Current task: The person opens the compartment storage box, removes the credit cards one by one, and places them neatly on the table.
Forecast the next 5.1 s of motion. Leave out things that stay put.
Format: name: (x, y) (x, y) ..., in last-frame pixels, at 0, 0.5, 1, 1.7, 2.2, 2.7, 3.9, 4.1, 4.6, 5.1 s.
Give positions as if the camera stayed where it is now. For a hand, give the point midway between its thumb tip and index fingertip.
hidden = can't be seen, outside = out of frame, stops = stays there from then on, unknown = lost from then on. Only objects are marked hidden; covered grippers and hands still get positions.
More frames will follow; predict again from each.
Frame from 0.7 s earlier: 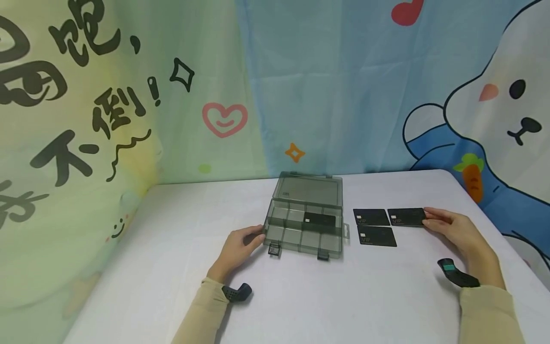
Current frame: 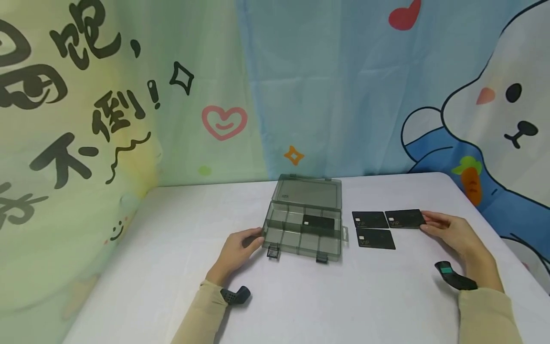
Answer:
right hand: (422, 216) (422, 218) (422, 218) (408, 203) (356, 205) (329, 216) stops

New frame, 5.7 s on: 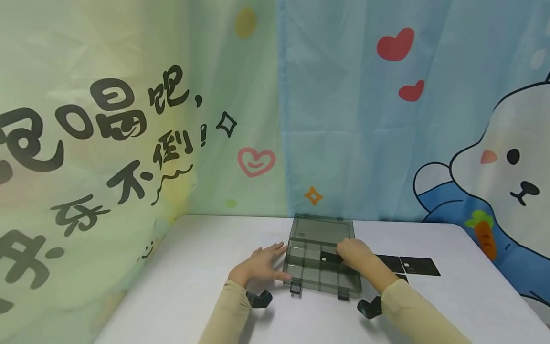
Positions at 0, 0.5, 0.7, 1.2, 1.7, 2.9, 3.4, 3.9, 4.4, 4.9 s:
black credit card: (335, 261) (335, 261) (334, 261) (334, 262) (334, 263) (331, 261) (331, 259) (322, 256) (320, 256) (324, 246)
right hand: (348, 259) (346, 260) (346, 260) (342, 258) (346, 253) (345, 258) (344, 256) (338, 253) (335, 252) (340, 241)

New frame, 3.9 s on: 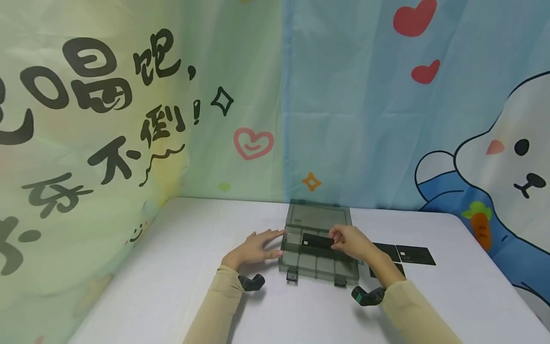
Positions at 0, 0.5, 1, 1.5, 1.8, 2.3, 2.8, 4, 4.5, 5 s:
black credit card: (319, 243) (318, 242) (325, 231) (328, 229) (335, 230) (403, 249) (437, 269) (429, 273) (429, 273) (428, 280)
right hand: (336, 241) (332, 239) (337, 229) (341, 226) (350, 225) (412, 242) (447, 264) (444, 271) (446, 271) (451, 266)

